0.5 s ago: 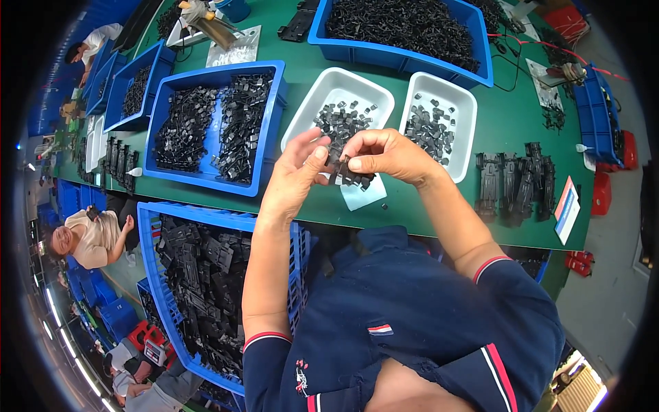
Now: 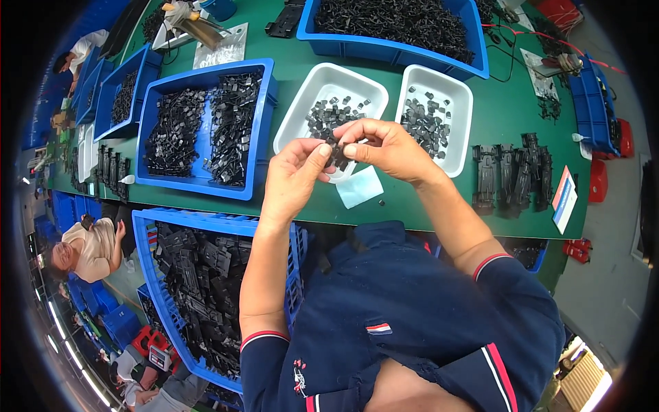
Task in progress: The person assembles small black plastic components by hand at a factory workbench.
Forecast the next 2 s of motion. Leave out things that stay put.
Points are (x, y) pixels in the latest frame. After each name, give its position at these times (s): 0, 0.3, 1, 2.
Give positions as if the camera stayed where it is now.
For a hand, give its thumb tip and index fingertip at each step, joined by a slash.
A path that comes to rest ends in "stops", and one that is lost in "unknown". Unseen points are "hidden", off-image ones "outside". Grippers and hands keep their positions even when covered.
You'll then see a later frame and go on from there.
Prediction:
black plastic toy car chassis: (339, 156) (344, 148) (342, 149) (349, 173)
left hand: (326, 147)/(328, 147) (324, 140)/(330, 139) (326, 140)/(328, 147) (343, 174)/(341, 176)
right hand: (347, 154)/(342, 146) (347, 143)/(344, 135) (343, 144)/(336, 130) (344, 155)/(343, 159)

